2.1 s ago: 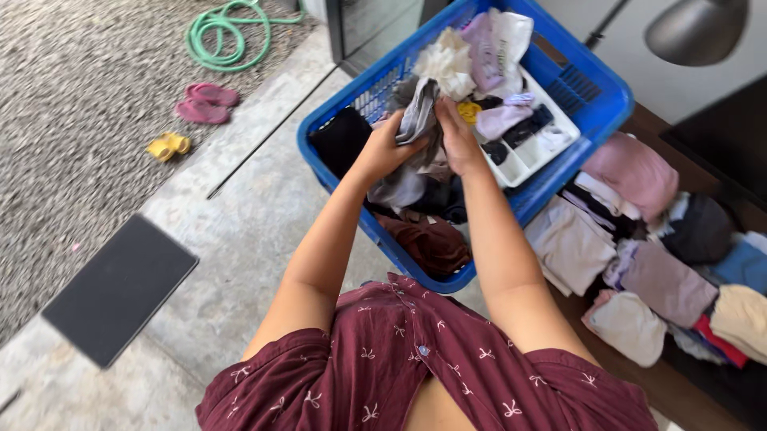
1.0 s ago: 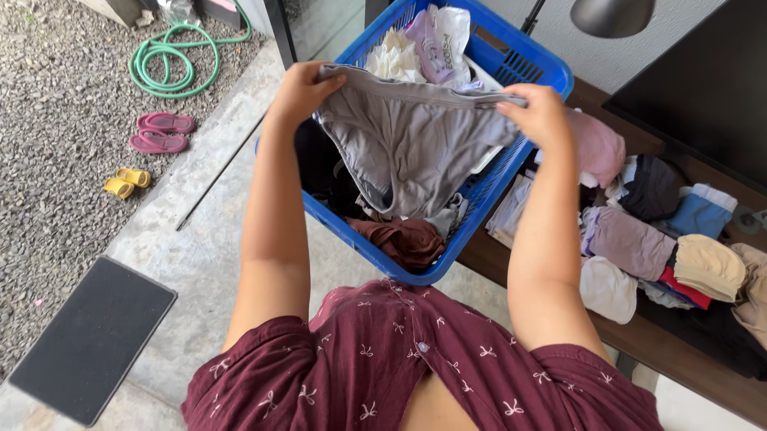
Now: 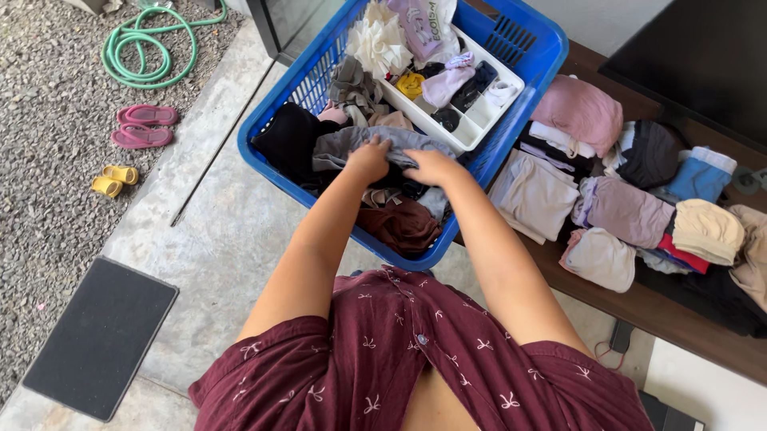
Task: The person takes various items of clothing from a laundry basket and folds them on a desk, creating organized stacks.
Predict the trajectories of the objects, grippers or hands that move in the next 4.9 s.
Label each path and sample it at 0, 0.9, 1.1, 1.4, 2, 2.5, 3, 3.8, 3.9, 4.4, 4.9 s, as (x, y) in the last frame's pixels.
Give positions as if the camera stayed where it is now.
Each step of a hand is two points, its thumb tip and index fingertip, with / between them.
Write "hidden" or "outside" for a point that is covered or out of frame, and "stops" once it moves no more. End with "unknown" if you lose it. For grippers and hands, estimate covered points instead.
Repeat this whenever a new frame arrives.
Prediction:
gray underwear: (389, 146) (513, 107) (627, 142) (742, 211) outside outside (758, 238) (741, 237) stops
cream fluffy bath pouf: (378, 42) (378, 42) (378, 42) (378, 42) (378, 42) (378, 42) (378, 42) (378, 42) (378, 42) (387, 41) (607, 72)
left hand: (383, 164)/(388, 142) (503, 111)/(495, 79) (608, 174)/(598, 115) (700, 217)/(675, 204) (764, 220)/(728, 207) (748, 242)/(759, 217) (737, 241)/(742, 218) (463, 124)/(460, 98) (407, 117)/(405, 97) (385, 142)/(378, 128) (550, 98)/(543, 64)
right hand: (409, 172)/(403, 152) (532, 126)/(506, 112) (618, 156)/(624, 137) (739, 228)/(762, 212) outside outside (744, 238)/(750, 223) (497, 143)/(498, 126) (448, 130)/(448, 112) (392, 69)/(394, 62) (681, 67)/(656, 54)

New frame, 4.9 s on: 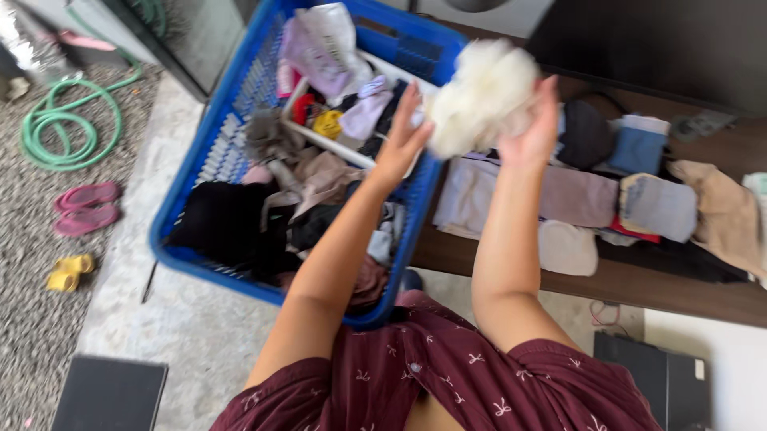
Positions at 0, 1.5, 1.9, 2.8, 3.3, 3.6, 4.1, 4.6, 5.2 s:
cream fluffy bath pouf: (483, 96) (452, 163) (452, 163) hidden hidden hidden hidden hidden hidden
lilac cartoon sock: (366, 110) (358, 133) (361, 109) (317, 132) (322, 144) (327, 137) (317, 154) (325, 147) (316, 138)
left hand: (436, 129)/(423, 95) (336, 151)/(336, 148) (346, 157)/(349, 154) (313, 139)/(312, 137) (312, 145)/(310, 137) (313, 144)/(314, 135) (321, 143)/(327, 140) (308, 132)/(314, 132) (221, 87)/(243, 88)
right hand: (544, 85)/(522, 72) (370, 119)/(374, 116) (356, 116)/(381, 87) (315, 139)/(319, 137) (329, 148)/(332, 136) (331, 148)/(332, 131) (323, 144)/(314, 136) (328, 148)/(330, 139) (397, 137)/(393, 139)

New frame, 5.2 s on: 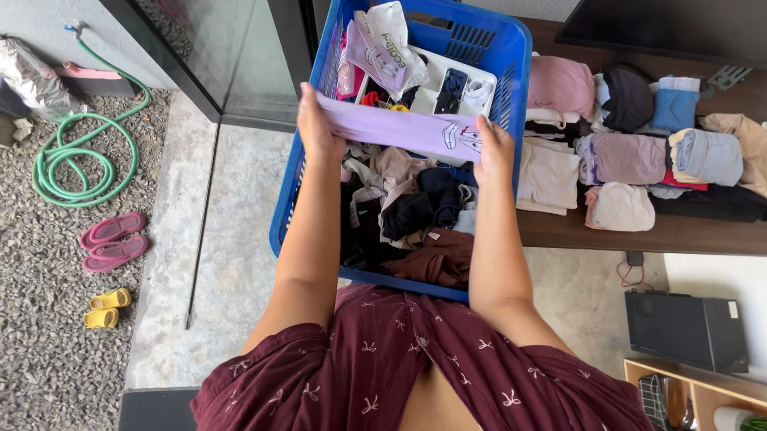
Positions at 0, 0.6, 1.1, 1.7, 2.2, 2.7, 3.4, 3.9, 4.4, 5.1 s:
lilac cartoon sock: (401, 129) (426, 136) (445, 109) (437, 109) (422, 127) (409, 150) (425, 127) hidden hidden hidden
flat pair of lilac cartoon socks: (374, 57) (374, 57) (374, 57) (374, 57) (374, 57) (374, 57) (374, 57) (374, 57) (372, 41) (402, 75)
white plastic packet with green lettering: (392, 36) (392, 36) (392, 36) (392, 36) (392, 36) (392, 36) (392, 36) (392, 36) (393, 28) (444, 75)
left hand: (303, 90)/(320, 88) (406, 129)/(405, 107) (408, 129)/(406, 123) (403, 130)/(410, 134) (395, 129)/(387, 125) (412, 141)/(407, 131) (398, 142)/(395, 114) (403, 143)/(399, 126) (391, 122)/(386, 104) (385, 69)/(389, 65)
right hand: (481, 118)/(475, 121) (420, 95)/(437, 105) (455, 62)/(458, 58) (450, 81)/(453, 80) (433, 123)/(444, 107) (422, 145)/(426, 133) (427, 123)/(430, 109) (425, 131)/(426, 128) (389, 80)/(390, 50) (443, 90)/(448, 78)

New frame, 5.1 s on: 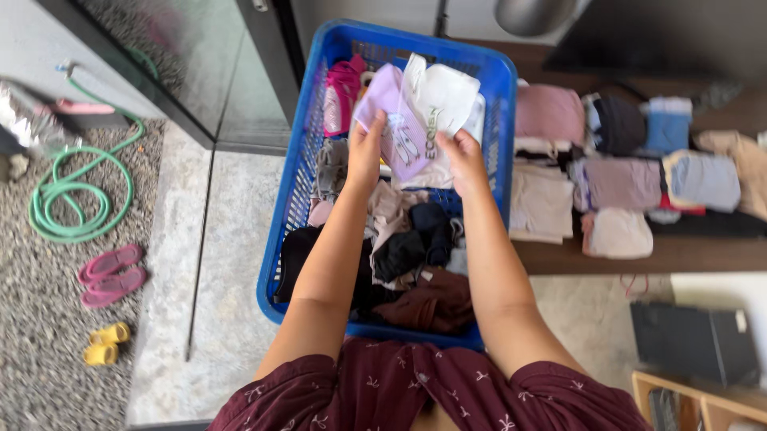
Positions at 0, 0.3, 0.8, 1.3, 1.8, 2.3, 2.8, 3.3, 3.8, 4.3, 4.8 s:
flat pair of lilac cartoon socks: (395, 123) (395, 110) (681, 218) outside outside outside outside (697, 272) (568, 291) (414, 218) (396, 157)
white plastic packet with green lettering: (440, 117) (528, 144) (706, 241) outside outside outside outside outside hidden hidden hidden
left hand: (378, 114)/(382, 107) (375, 109)/(380, 97) (676, 192)/(675, 186) outside outside outside outside (717, 302)/(713, 282) (587, 314)/(601, 309) (415, 223)/(396, 219) (391, 175)/(386, 147)
right hand: (440, 133)/(445, 118) (532, 159)/(529, 150) (720, 249)/(721, 241) outside outside outside outside (679, 281)/(672, 236) (555, 286)/(548, 256) (434, 225)/(420, 191) (410, 155)/(402, 145)

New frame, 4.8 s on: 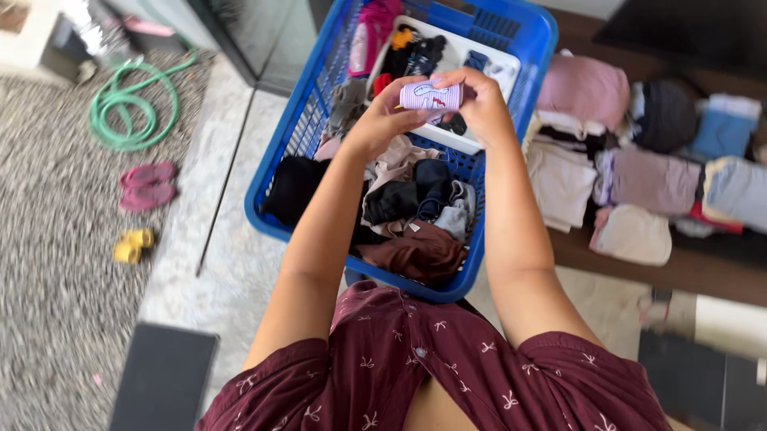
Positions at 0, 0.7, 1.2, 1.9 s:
flat pair of lilac cartoon socks: (430, 96) (481, 91) (458, 100) (437, 113)
left hand: (421, 114)/(422, 85) (435, 122)/(444, 108) (431, 133)/(435, 126) (422, 147)/(423, 138)
right hand: (446, 101)/(439, 85) (477, 102)/(488, 81) (456, 100)/(468, 87) (433, 116)/(445, 101)

